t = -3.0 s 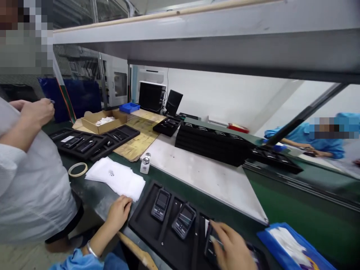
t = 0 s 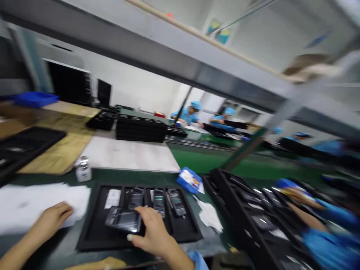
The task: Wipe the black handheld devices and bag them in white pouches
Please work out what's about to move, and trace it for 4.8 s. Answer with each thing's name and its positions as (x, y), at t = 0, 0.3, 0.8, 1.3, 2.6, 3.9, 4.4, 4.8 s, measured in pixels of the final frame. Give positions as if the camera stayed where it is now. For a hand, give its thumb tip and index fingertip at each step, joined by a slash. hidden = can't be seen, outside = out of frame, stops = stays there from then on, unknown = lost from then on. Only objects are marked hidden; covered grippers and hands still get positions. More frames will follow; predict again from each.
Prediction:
black handheld device: (124, 220) (123, 221) (108, 212) (98, 211) (84, 228) (84, 209) (82, 217) (82, 227)
white pouch: hidden hidden (28, 231) (25, 235) (20, 236) (51, 219) (55, 223) (55, 239)
left hand: (78, 209)/(70, 218) (69, 218)/(73, 217) (68, 214)/(72, 217) (64, 224)/(68, 227) (68, 220)/(71, 226) (62, 225)/(63, 231) (72, 223)/(74, 229) (81, 241)/(82, 211)
right hand: (129, 240)/(134, 209) (131, 230)/(132, 211) (111, 222)/(116, 204) (101, 220)/(107, 202) (92, 233)/(93, 212) (89, 222)/(94, 201) (86, 233)/(88, 209) (89, 237)/(87, 212)

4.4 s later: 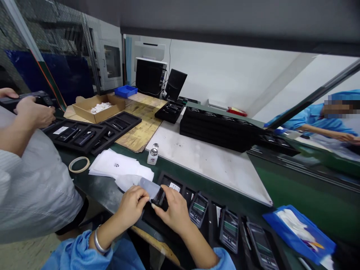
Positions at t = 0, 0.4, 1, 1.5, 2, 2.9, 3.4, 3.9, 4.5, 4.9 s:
black handheld device: (152, 192) (153, 201) (138, 197) (131, 197) hidden hidden hidden hidden hidden hidden
black handheld device: (198, 209) (198, 209) (198, 209) (198, 209) (198, 209) (209, 238) (168, 223) (178, 227) (170, 210) (165, 200)
white pouch: (137, 186) (137, 198) (137, 198) (130, 199) (173, 191) (170, 188) stops
left hand: (147, 194)/(148, 199) (152, 212)/(156, 189) (147, 204)/(142, 185) (142, 207)/(133, 179) (176, 196)/(168, 173) (197, 252)/(209, 211) (146, 195)/(155, 184) (133, 188)/(138, 182) (137, 183)/(137, 188) (137, 185)/(138, 189)
right hand: (154, 207)/(158, 189) (157, 213)/(157, 191) (148, 202)/(148, 195) (142, 189)/(139, 195) (246, 243)/(240, 240) (225, 260)/(229, 226) (183, 240)/(178, 214) (190, 242)/(188, 220) (178, 222)/(181, 205) (170, 210)/(175, 196)

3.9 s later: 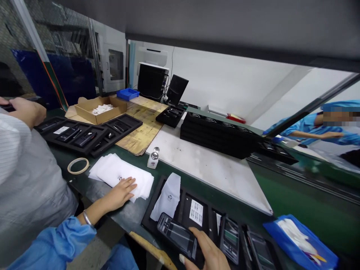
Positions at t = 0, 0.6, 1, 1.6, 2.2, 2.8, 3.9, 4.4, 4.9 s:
black handheld device: (177, 235) (170, 216) (165, 206) (156, 196) (151, 200) (150, 201) (145, 213) (148, 206) (144, 211)
left hand: (132, 192)/(137, 185) (136, 187)/(136, 192) (136, 189)/(137, 193) stops
right hand: (189, 251)/(188, 227) (178, 229)/(181, 211) (170, 217)/(175, 202) (159, 208)/(166, 194) (154, 208)/(161, 195) (154, 211)/(157, 195) (150, 222)/(154, 203) (150, 217)/(155, 200) (145, 221)/(150, 201)

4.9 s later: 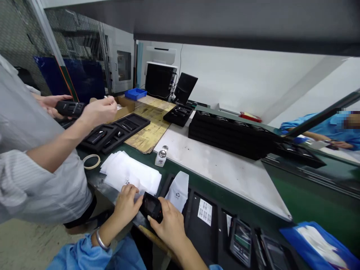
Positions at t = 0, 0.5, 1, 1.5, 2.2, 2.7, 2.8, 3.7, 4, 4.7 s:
black handheld device: (152, 206) (148, 208) (146, 208) (155, 206) (145, 202) (142, 203) (141, 202) hidden hidden hidden
black handheld device: (241, 242) (241, 242) (241, 242) (241, 242) (241, 242) (241, 242) (241, 242) (241, 242) (244, 235) (243, 260)
white pouch: (123, 182) (121, 183) (114, 190) (132, 197) (145, 207) (141, 204) (133, 199) (214, 208) (207, 213) (207, 213)
left hand: (140, 195)/(139, 193) (135, 193)/(137, 196) (135, 194)/(138, 196) (148, 201)/(150, 206) (154, 210)/(150, 190) (153, 209)/(144, 185) (152, 209)/(142, 184) (238, 224)/(231, 197) (258, 262)/(251, 220) outside/(228, 223)
right hand: (154, 216)/(158, 198) (151, 217)/(154, 198) (148, 216)/(151, 197) (155, 215)/(156, 194) (161, 204)/(159, 196) (153, 203)/(149, 206) (155, 200)/(151, 204) outside outside outside/(256, 241)

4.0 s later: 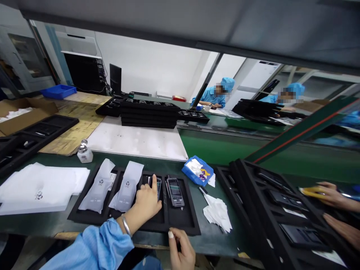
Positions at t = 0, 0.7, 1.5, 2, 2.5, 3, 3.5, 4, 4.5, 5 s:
black handheld device: (156, 187) (139, 207) (92, 209) (97, 201) (82, 204) (81, 204) (81, 204) (73, 211) stops
white pouch: (35, 199) (35, 199) (12, 209) (20, 203) (9, 201) (9, 200) (8, 203) (1, 206) outside outside
left hand: (160, 201)/(155, 175) (122, 222)/(131, 186) (56, 199)/(63, 201) (64, 197)/(68, 201) (61, 198)/(65, 202) (56, 202)/(61, 204) (52, 210)/(63, 197) (44, 218)/(59, 195) (49, 212)/(53, 203) (53, 205)/(59, 206)
right hand: (172, 235)/(169, 231) (142, 211)/(145, 188) (85, 217)/(96, 198) (92, 210)/(103, 191) (77, 211)/(87, 193) (76, 213)/(85, 194) (73, 211)/(86, 194) (68, 214)/(80, 195) (64, 216)/(76, 196) (60, 217)/(70, 196)

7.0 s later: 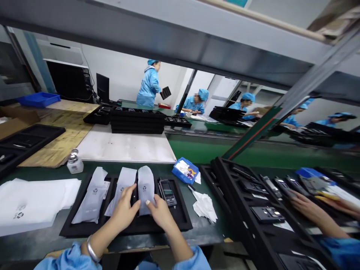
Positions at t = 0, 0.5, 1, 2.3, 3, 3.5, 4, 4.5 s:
black handheld device: (168, 193) (165, 185) (137, 201) (76, 220) (67, 251) (87, 226) (87, 219) (84, 217)
white pouch: (146, 189) (137, 193) stops
white pouch: (20, 218) (20, 218) (20, 218) (20, 218) (20, 218) (16, 223) (12, 232) (5, 239)
left hand: (137, 199)/(136, 184) (136, 212)/(138, 199) (137, 214)/(135, 197) (59, 240)/(56, 216) (45, 240)/outside (52, 218)/(56, 218) (47, 232)/(49, 236) (46, 226)/(48, 230)
right hand: (148, 199)/(147, 196) (163, 192)/(170, 178) (139, 212)/(150, 182) (99, 226)/(101, 203) (78, 240)/(58, 231) (88, 230)/(86, 210) (85, 225)/(90, 205) (82, 223)/(88, 206)

